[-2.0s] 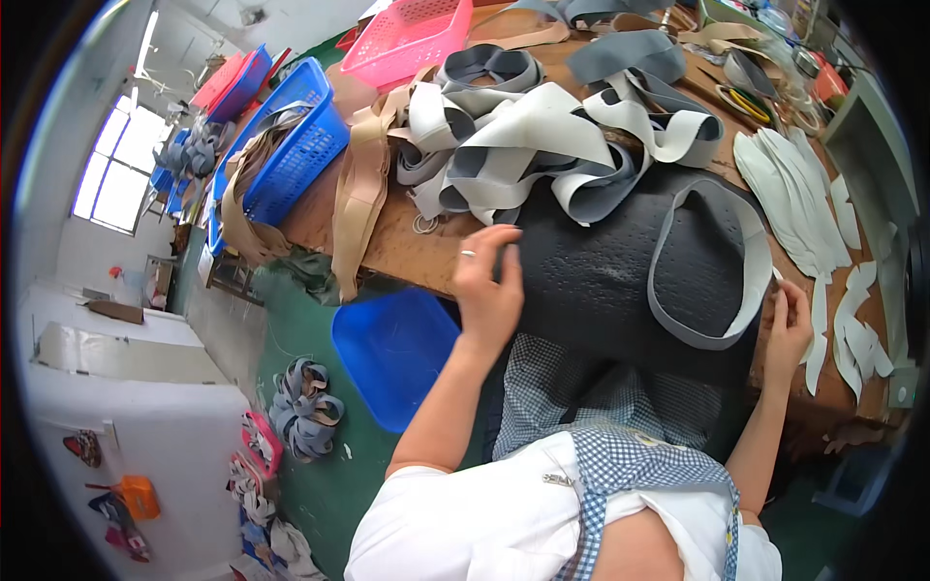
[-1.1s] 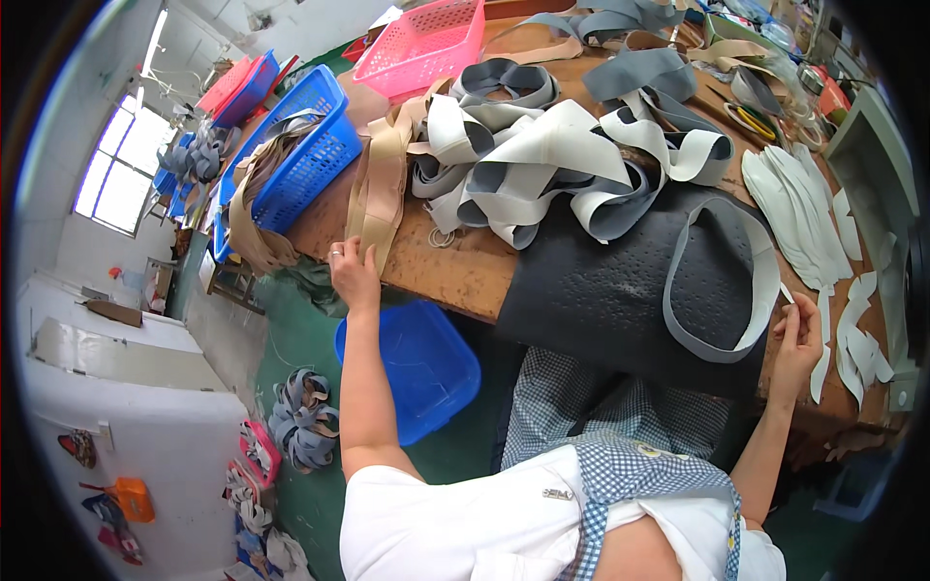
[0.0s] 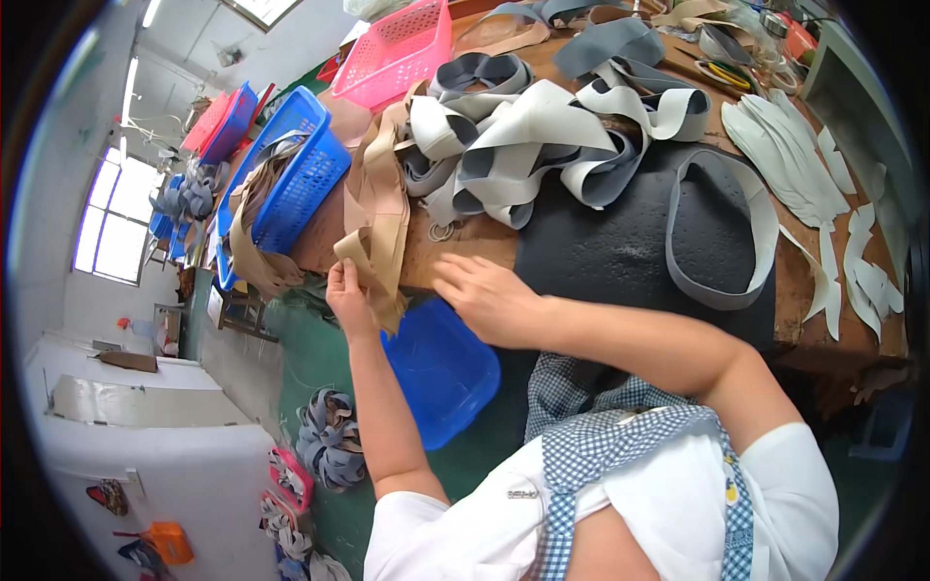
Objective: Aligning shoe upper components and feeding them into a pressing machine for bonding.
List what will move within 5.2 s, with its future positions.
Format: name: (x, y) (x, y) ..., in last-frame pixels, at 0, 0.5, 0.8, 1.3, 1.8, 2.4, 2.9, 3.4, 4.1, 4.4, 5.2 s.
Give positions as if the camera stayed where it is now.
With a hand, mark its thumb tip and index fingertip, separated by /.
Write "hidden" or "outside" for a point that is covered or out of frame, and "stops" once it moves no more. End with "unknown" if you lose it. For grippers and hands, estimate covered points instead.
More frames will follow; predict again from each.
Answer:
tan lining strip: (363, 250) (223, 416) (268, 334) (688, 259) (813, 269) hidden (832, 329) (827, 341) (851, 362) (808, 355) (755, 264)
gray shoe upper loop: (722, 229) (722, 229) (722, 229) (722, 229) (722, 229) (722, 229) (722, 229) (722, 229) (722, 229) (713, 226) (722, 282)
stack of tan strips: (382, 203) (379, 223) stops
left hand: (346, 260)/(354, 258) (190, 410)/(185, 397) (258, 329)/(258, 307) (551, 319)/(575, 288) (639, 266)/(658, 257) (863, 244)/(887, 248) (764, 323)/(755, 308) (767, 322)/(755, 323) (737, 281)/(741, 266) (728, 306)/(731, 284) (696, 306)/(699, 292)
right hand: (460, 306)/(439, 282) (425, 307)/(397, 274) (376, 302)/(385, 327) (693, 188)/(666, 186) (784, 300)/(763, 280) (879, 369)/(870, 318) (762, 329)/(767, 299) (766, 343)/(770, 317) (796, 396)/(807, 369) (770, 373)/(759, 362) (731, 292)/(711, 272)

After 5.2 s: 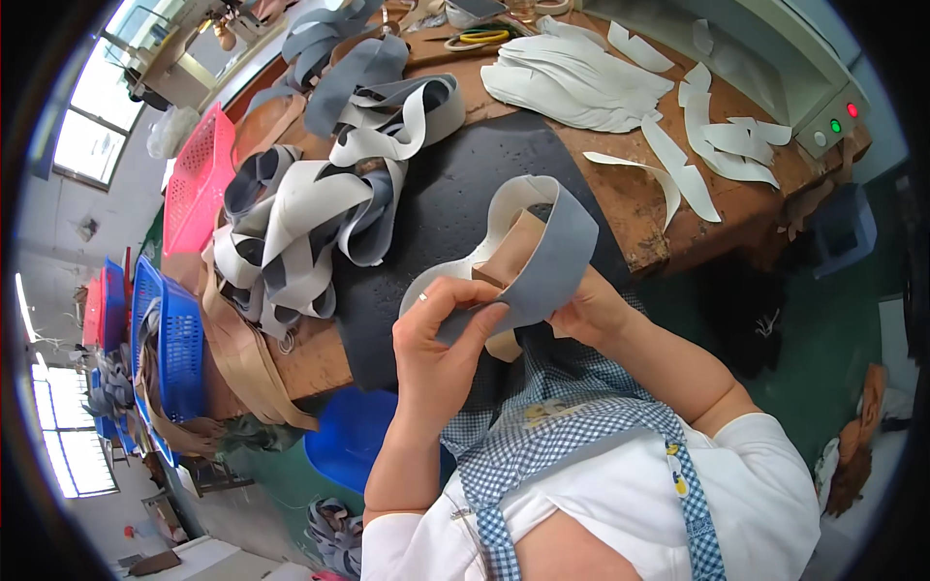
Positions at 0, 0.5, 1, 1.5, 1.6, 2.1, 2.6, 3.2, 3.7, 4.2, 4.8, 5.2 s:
tan lining strip: (509, 254) (515, 242) (514, 234) (513, 237) (513, 236) (508, 236) (515, 249) (520, 240) (512, 232) (498, 109) (447, 250) (445, 249)
gray shoe upper loop: (530, 261) (528, 273) (528, 267) (529, 269) (530, 268) (529, 265) (531, 272) (529, 265) (520, 264) (511, 178) (516, 258) (514, 259)
left hand: (498, 311)/(492, 298) (501, 305)/(487, 272) (499, 300)/(489, 269) (500, 302)/(490, 273) (500, 302)/(490, 273) (494, 300)/(488, 286) (495, 310)/(489, 303) (503, 311)/(497, 301) (502, 310)/(500, 296) (469, 246)/(468, 223) (505, 298)/(500, 276) (513, 295)/(510, 287)
right hand: (539, 270)/(513, 258) (535, 286)/(509, 261) (535, 280)/(511, 259) (532, 282)/(508, 261) (533, 283)/(509, 261) (527, 285)/(515, 257) (548, 269)/(525, 235) (516, 282)/(515, 249) (516, 264)/(513, 246) (530, 146)/(496, 130) (528, 245)/(514, 225) (523, 244)/(509, 227)

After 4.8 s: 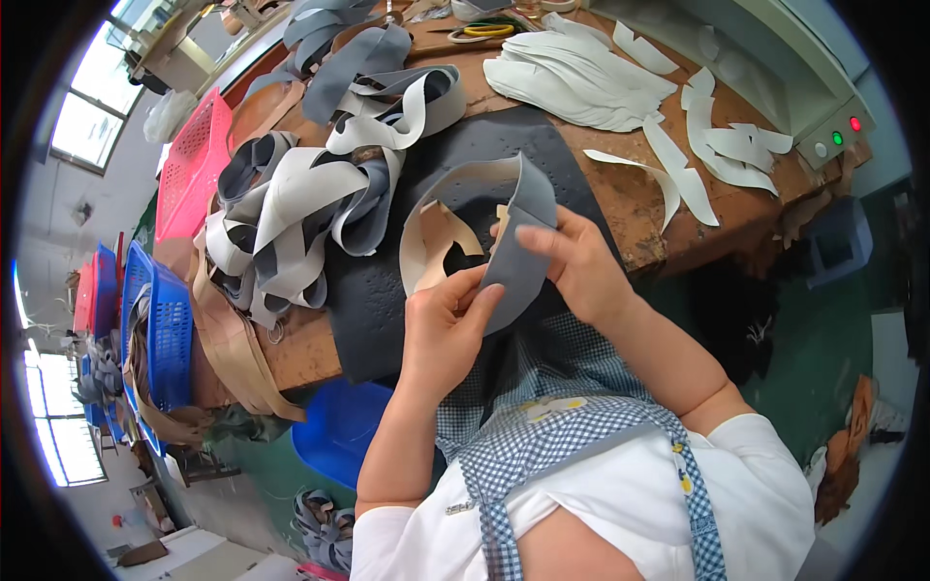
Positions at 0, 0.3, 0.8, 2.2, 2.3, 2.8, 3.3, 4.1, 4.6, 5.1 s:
tan lining strip: (440, 240) (438, 238) (434, 240) (468, 252) (447, 270) (434, 246) (405, 247) stops
gray shoe upper loop: (511, 250) (511, 250) (515, 248) (500, 260) (518, 247) (474, 241) (468, 230) (468, 235) stops
left hand: (498, 291)/(493, 269) (505, 288)/(503, 280) (503, 286)/(502, 285) (454, 253)/(471, 266) (420, 238)/(442, 246) (420, 225)/(432, 240) (468, 295)/(460, 279) (451, 285)/(463, 287) (458, 293)/(460, 287) (470, 296)/(470, 285)
right hand: (523, 238)/(509, 217) (518, 237)/(504, 219) (524, 236)/(516, 212) (504, 290)/(486, 258) (525, 312)/(492, 273) (481, 301)/(453, 256) (480, 264)/(465, 221) (472, 270)/(456, 225) (476, 266)/(465, 222) (473, 254)/(458, 231)

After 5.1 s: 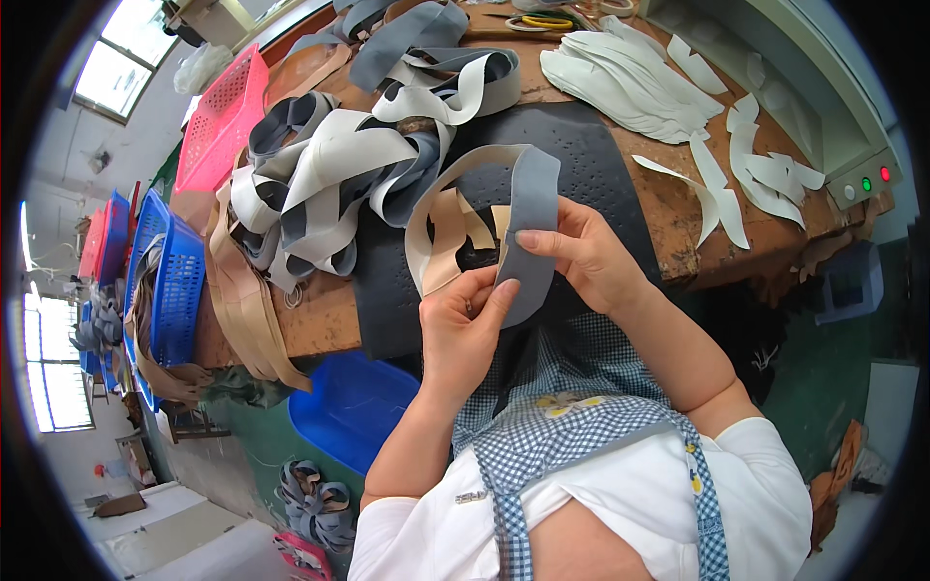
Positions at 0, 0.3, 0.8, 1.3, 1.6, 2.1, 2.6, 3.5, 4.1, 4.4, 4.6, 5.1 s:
tan lining strip: (449, 225) (449, 227) (451, 225) (452, 227) (449, 228) (450, 228) (453, 230) (591, 178) (611, 195) (601, 211) (578, 220) (554, 229)
gray shoe upper loop: (523, 225) (523, 226) (525, 231) (525, 235) (523, 238) (524, 241) (529, 249) (537, 200) (553, 217) (547, 253) (532, 257) (507, 274)
left hand: (514, 283)/(513, 272) (513, 275)/(512, 266) (508, 272)/(508, 268) (504, 271)/(503, 267) (504, 270)/(510, 266) (507, 270)/(509, 263) (514, 283)/(512, 276) (539, 256)/(512, 224) (546, 251)/(540, 224) (531, 265)/(549, 248) (532, 280)/(536, 257) (487, 273)/(520, 274)
right hand: (526, 240)/(510, 216) (521, 246)/(509, 218) (518, 250)/(509, 216) (519, 253)/(507, 217) (515, 257)/(507, 224) (523, 249)/(517, 220) (533, 231)/(527, 202) (584, 269)/(588, 226) (594, 277)/(597, 262) (598, 301)/(593, 290) (585, 311)/(580, 291) (561, 323)/(571, 272)

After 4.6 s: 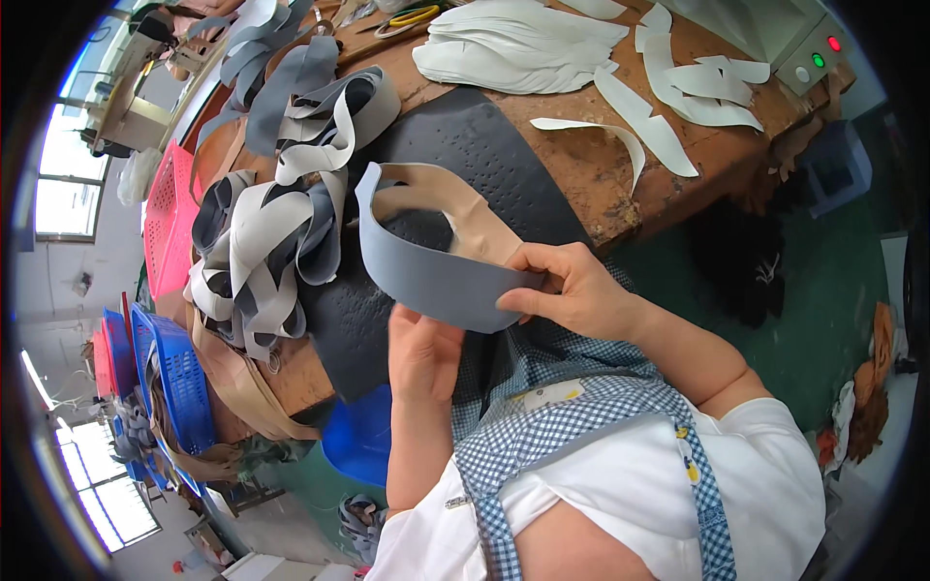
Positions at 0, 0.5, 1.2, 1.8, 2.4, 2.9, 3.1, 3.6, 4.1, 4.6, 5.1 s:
tan lining strip: (472, 221) (451, 239) (452, 234) (452, 231) (446, 222) (443, 223) (444, 222) (437, 215) (419, 206) (284, 227) (428, 308)
gray shoe upper loop: (436, 276) (418, 300) (411, 288) (411, 284) (412, 277) (421, 266) (421, 266) (427, 268) (431, 271) (370, 195) (448, 253)
left hand: (442, 299)/(447, 271) (400, 305)/(434, 294) (443, 308)/(431, 293) (424, 299)/(417, 284) (440, 298)/(434, 283) (431, 289)/(428, 288) (416, 279)/(417, 278) (414, 281)/(414, 279) (429, 284)/(423, 284) (483, 278)/(484, 251) (501, 298)/(499, 284)
right hand: (505, 314)/(498, 292) (486, 332)/(483, 277) (485, 329)/(489, 319) (479, 312)/(493, 307) (474, 302)/(479, 294) (464, 297)/(461, 282) (463, 300)/(455, 282) (454, 291)/(446, 275) (444, 266)/(451, 269) (494, 220)/(471, 201) (534, 316)/(525, 305)

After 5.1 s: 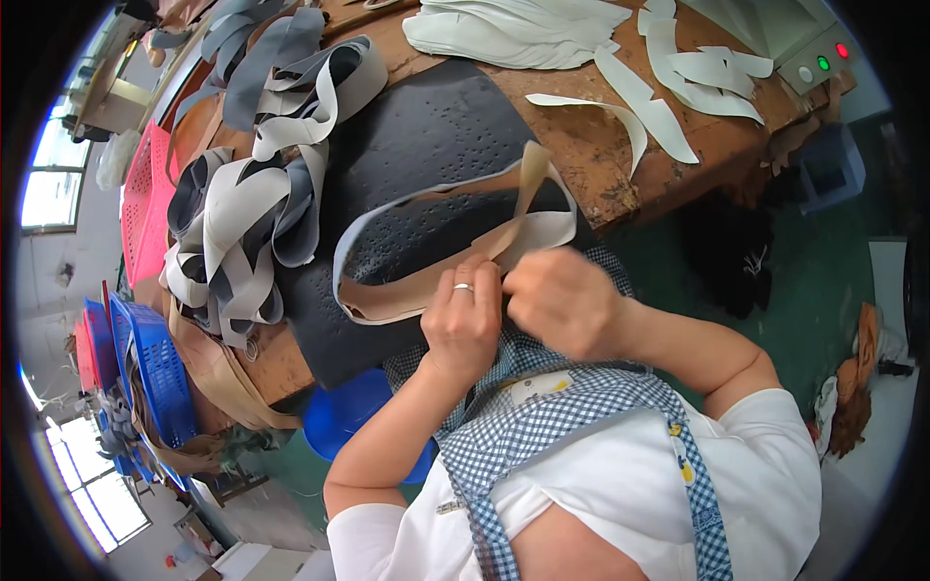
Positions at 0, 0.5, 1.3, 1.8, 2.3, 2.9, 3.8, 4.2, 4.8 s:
tan lining strip: (414, 290) (465, 259) (474, 268) (484, 284) (455, 271) (482, 268) (484, 274) (521, 275) (515, 246)
gray shoe upper loop: (436, 232) (417, 258) (424, 264) (410, 261) (416, 261) (407, 236) (429, 267) (443, 273) (441, 258)
left hand: (492, 281)/(489, 266) (433, 277)/(419, 259) (487, 296)/(454, 254) (474, 320)/(472, 315) (451, 297)/(441, 260) (456, 289)/(454, 270) (466, 295)/(462, 267) (464, 304)/(474, 269) (494, 313)/(485, 250)
right hand: (528, 302)/(519, 290) (512, 270)/(501, 240) (498, 264)/(494, 226) (482, 297)/(481, 251) (464, 284)/(480, 218) (494, 254)/(484, 239) (492, 251)/(493, 229) (531, 260)/(528, 243) (532, 233)/(534, 223)

